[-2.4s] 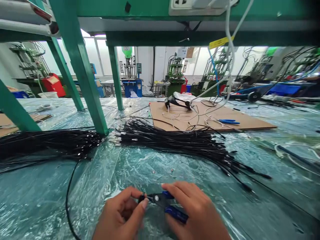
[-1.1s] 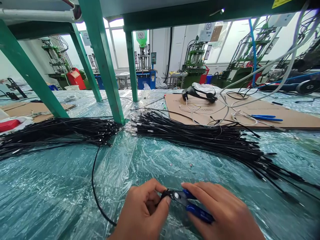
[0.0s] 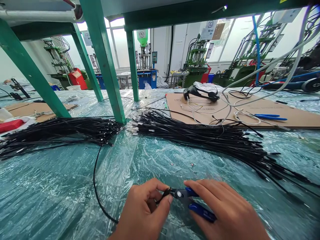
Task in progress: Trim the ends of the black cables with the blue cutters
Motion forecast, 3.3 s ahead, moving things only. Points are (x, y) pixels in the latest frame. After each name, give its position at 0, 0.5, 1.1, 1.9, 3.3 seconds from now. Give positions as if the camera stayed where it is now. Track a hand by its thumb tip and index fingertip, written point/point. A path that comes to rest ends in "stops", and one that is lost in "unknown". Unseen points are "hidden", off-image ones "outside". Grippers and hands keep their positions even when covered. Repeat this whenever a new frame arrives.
left hand: (172, 194)/(172, 198) (171, 194)/(172, 199) (170, 192)/(170, 191) (167, 193)/(164, 202) (170, 188)/(169, 194)

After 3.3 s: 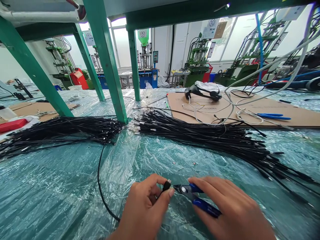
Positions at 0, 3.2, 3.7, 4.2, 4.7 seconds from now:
blue-handled cutters: (194, 196) (225, 164) (217, 162) (195, 192) (193, 195)
black cable with connector: (99, 189) hidden hidden (101, 182) (102, 185)
right hand: (201, 190)/(190, 182) (223, 150)/(210, 154) (213, 151)/(203, 152) (201, 196)/(189, 177) (200, 195)/(187, 180)

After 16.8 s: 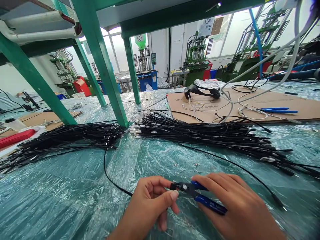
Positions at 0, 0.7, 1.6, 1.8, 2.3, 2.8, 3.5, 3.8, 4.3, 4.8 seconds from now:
blue-handled cutters: (197, 192) (197, 192) (197, 192) (196, 198) (196, 192) (196, 193) (197, 193) (197, 193) (200, 200) (196, 191)
black cable with connector: (110, 181) (109, 182) (109, 182) (109, 183) (109, 182) (109, 183) (109, 183) (108, 183) (108, 187) (104, 196)
left hand: (182, 187)/(173, 190) (183, 187)/(174, 188) (184, 188)/(180, 192) (181, 187)/(180, 187) (184, 190)/(175, 187) (184, 191)/(176, 190) (183, 193)/(175, 188) (184, 193)/(176, 188) (183, 189)/(178, 182) (182, 187)/(168, 191)
right hand: (203, 189)/(195, 180) (204, 188)/(195, 180) (201, 189)/(193, 180) (203, 192)/(192, 184) (199, 190)/(194, 180) (202, 190)/(194, 181) (202, 188)/(195, 180) (204, 189)/(195, 181) (208, 193)/(196, 185) (205, 188)/(194, 181)

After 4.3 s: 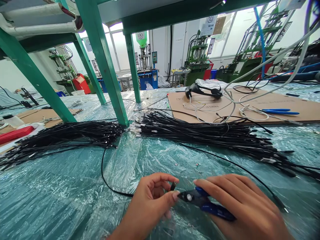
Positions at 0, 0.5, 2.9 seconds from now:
blue-handled cutters: (202, 200) (198, 191) hidden
black cable with connector: (107, 186) (104, 195) hidden
left hand: (185, 189)/(179, 182) (184, 187)/(169, 190) unknown

